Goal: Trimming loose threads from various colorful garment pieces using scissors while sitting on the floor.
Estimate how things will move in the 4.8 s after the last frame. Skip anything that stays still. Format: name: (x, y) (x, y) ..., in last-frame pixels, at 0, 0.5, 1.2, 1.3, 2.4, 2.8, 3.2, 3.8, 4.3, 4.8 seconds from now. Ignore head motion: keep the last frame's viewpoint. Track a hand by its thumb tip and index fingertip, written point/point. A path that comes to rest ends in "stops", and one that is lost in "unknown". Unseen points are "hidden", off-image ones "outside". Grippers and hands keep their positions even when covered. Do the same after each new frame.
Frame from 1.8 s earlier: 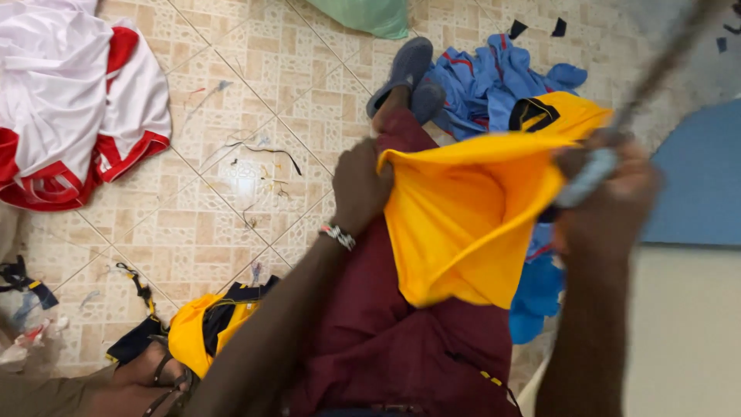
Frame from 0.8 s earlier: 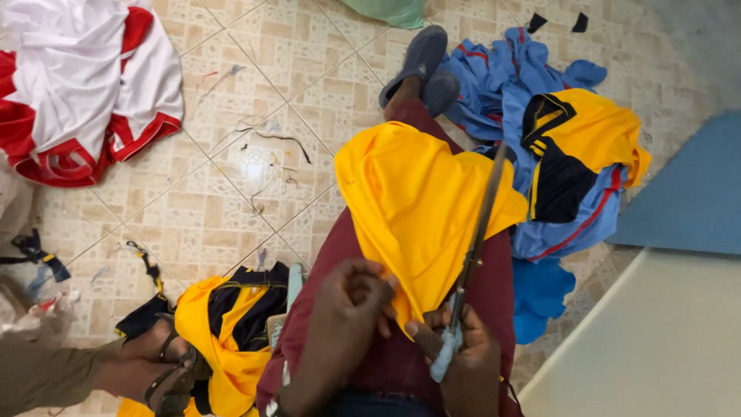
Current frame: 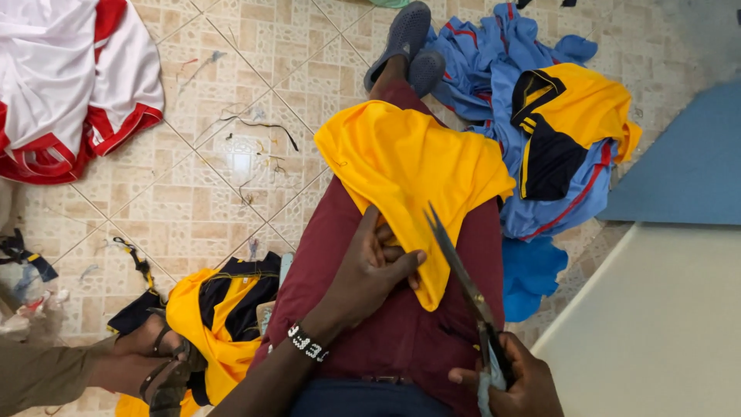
large scissors with cloth-wrapped handle: (477, 301) (469, 314) (466, 304) (466, 305) (464, 306) (459, 298) (463, 303) (456, 301) (455, 294) (460, 298)
yellow jersey with navy sleeves: (415, 180) (417, 181) (419, 182) (420, 182) (419, 184) (422, 187) (422, 191) (420, 193) (422, 193) (427, 198)
left hand: (420, 261)/(408, 206) (420, 280)/(407, 202) (420, 280)/(414, 220) (420, 279)/(414, 220) (424, 290)/(418, 232) (424, 294)/(419, 238) (405, 264)/(408, 227) (413, 286)/(412, 241) (422, 291)/(413, 227) (405, 262)/(409, 224)
right hand: (457, 379)/(483, 369) (456, 402)/(491, 365) (449, 397)/(494, 356) (449, 398)/(494, 355) (450, 395)/(488, 364) (444, 380)/(484, 358) (450, 382)/(488, 362) (435, 382)/(485, 356) (439, 378)/(478, 347) (447, 375)/(485, 358)

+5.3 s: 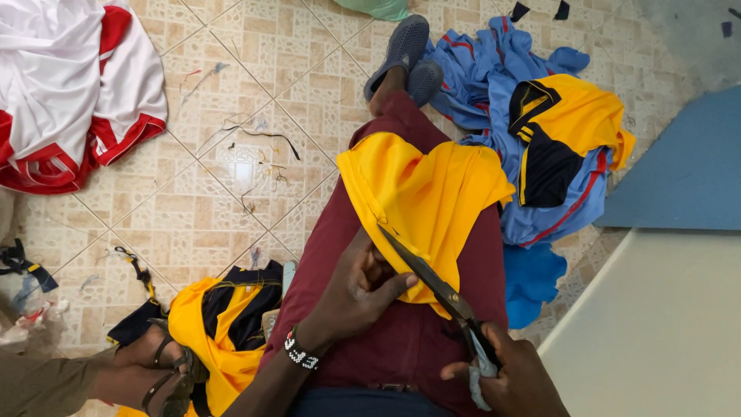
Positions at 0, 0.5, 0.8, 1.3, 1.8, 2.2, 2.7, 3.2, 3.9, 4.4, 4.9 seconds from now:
large scissors with cloth-wrapped handle: (454, 300) (452, 295) (452, 303) (456, 317) (455, 317) (448, 308) (448, 306) (449, 306) (451, 318) (451, 317) (441, 313)
yellow jersey with navy sleeves: (425, 203) (425, 205) (425, 205) (425, 205) (431, 209) (435, 207) stops
left hand: (413, 284)/(409, 232) (416, 284)/(413, 238) (404, 271)/(395, 210) (399, 269)/(388, 203) (407, 276)/(396, 203) (413, 273)/(403, 205) (423, 286)/(424, 231) (425, 288)/(423, 226) (409, 276)/(412, 226) (407, 277)/(407, 216) (412, 280)/(406, 208)
right hand: (443, 378)/(476, 358) (443, 370)/(475, 355) (440, 382)/(477, 361) (444, 413)/(474, 374) (439, 407)/(472, 370) (427, 393)/(465, 370) (424, 393)/(464, 370) (432, 397)/(467, 363) (433, 409)/(471, 369) (435, 405)/(464, 375) (420, 403)/(455, 378)

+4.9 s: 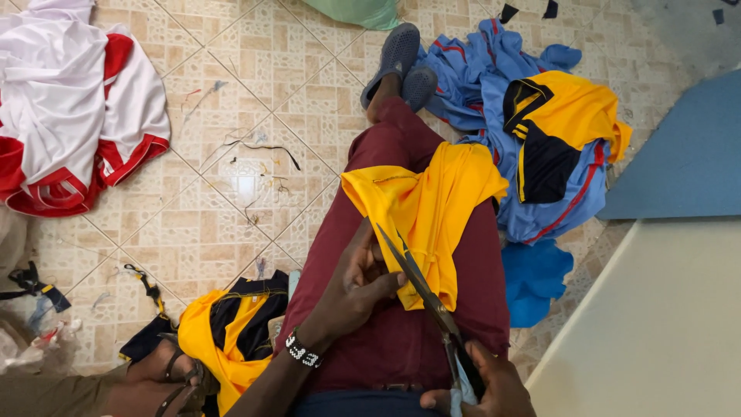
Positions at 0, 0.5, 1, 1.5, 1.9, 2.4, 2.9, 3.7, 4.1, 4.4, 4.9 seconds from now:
large scissors with cloth-wrapped handle: (441, 313) (438, 308) (442, 301) (442, 309) (439, 310) (443, 310) (435, 307) (510, 209) (493, 257) (447, 341) (628, 310)
yellow jersey with navy sleeves: (430, 210) (428, 208) (427, 209) (431, 209) (430, 211) (432, 209) (430, 209) (445, 220) (440, 248) (430, 268) (409, 231)
left hand: (407, 280)/(398, 209) (407, 282)/(402, 217) (408, 280)/(401, 218) (397, 265)/(391, 204) (382, 251)/(380, 203) (400, 262)/(389, 201) (396, 261)/(390, 201) (454, 328)/(473, 290) (430, 188)/(417, 168) (436, 175)/(428, 182) (378, 256)/(379, 258)
right hand: (425, 404)/(458, 377) (427, 402)/(456, 377) (428, 383)/(459, 371) (428, 398)/(459, 372) (426, 398)/(457, 378) (430, 402)/(462, 374) (421, 400)/(453, 378) (467, 277)/(487, 267) (453, 334)/(475, 319) (465, 385)/(450, 375) (597, 382)/(615, 366)

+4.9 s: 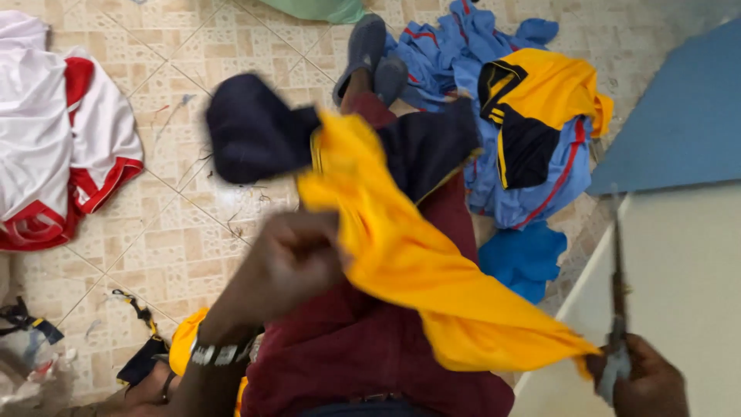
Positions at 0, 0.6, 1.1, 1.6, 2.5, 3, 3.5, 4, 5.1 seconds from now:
large scissors with cloth-wrapped handle: (619, 295) (436, 230) (450, 231) (610, 152) (470, 251) (413, 280) (401, 285) (395, 284) (416, 306)
yellow jersey with navy sleeves: (388, 232) (362, 240) (375, 234) (430, 177) (399, 182) (412, 179) stops
left hand: (340, 267)/(341, 269) (271, 243)/(264, 226) (318, 184)/(307, 158) (330, 45)/(318, 61) (305, 243)/(292, 265) (341, 242)/(344, 201) (338, 237)/(332, 199) (310, 224)/(318, 224) (315, 216)/(322, 215)
right hand: (590, 370)/(608, 352) (414, 302)/(434, 266) (442, 302)/(448, 280) (569, 204)/(575, 203) (445, 327)/(460, 316) (442, 354)/(440, 352) (439, 343)/(427, 351) (427, 334)/(430, 361) (464, 357)/(455, 372)

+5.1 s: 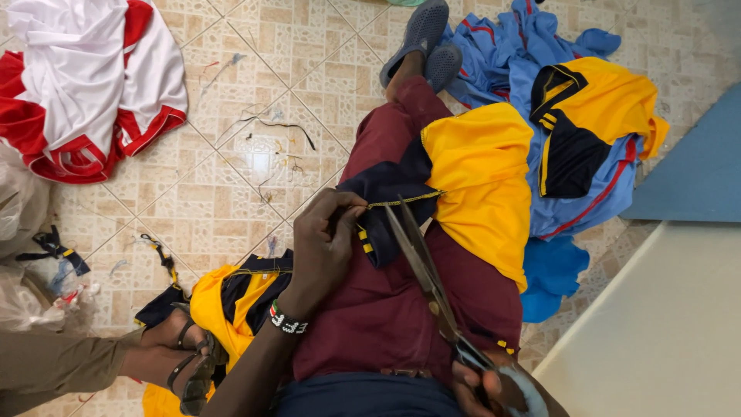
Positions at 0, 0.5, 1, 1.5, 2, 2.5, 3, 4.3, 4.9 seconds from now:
large scissors with cloth-wrapped handle: (439, 306) (426, 307) (420, 301) (405, 289) (407, 286) (429, 305) (414, 297) (447, 273) (439, 296)
left hand: (359, 203)/(366, 203) (361, 210)/(366, 202) (357, 213)/(359, 206) (352, 219)/(355, 211) (358, 217)/(361, 209) (352, 213)/(357, 210) (349, 216)/(352, 209) (292, 184)/(292, 188) (356, 228)/(360, 220)
right hand: (484, 365)/(470, 378) (484, 372)/(468, 381) (479, 362)/(463, 376) (458, 348)/(448, 366) (450, 350)/(443, 364) (495, 367)/(473, 377) (472, 355)/(454, 369) (500, 341)/(477, 346) (484, 350)/(468, 365)

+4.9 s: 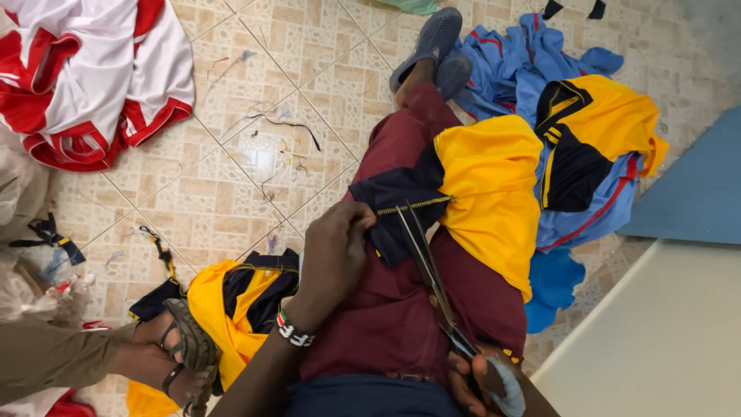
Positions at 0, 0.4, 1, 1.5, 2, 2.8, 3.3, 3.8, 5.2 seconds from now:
large scissors with cloth-wrapped handle: (439, 300) (439, 313) (449, 314) (445, 317) (441, 321) (444, 319) (433, 319) (424, 302) (432, 299)
left hand: (365, 227)/(369, 220) (353, 221)/(357, 220) (382, 230)/(387, 221) (359, 225)/(367, 211) (366, 230)/(366, 229) (363, 228)/(371, 227) (367, 237)/(363, 235) (368, 248)/(376, 234) (347, 206)/(354, 207)
right hand: (482, 355)/(466, 370) (499, 381)/(478, 385) (509, 369)/(485, 387) unknown

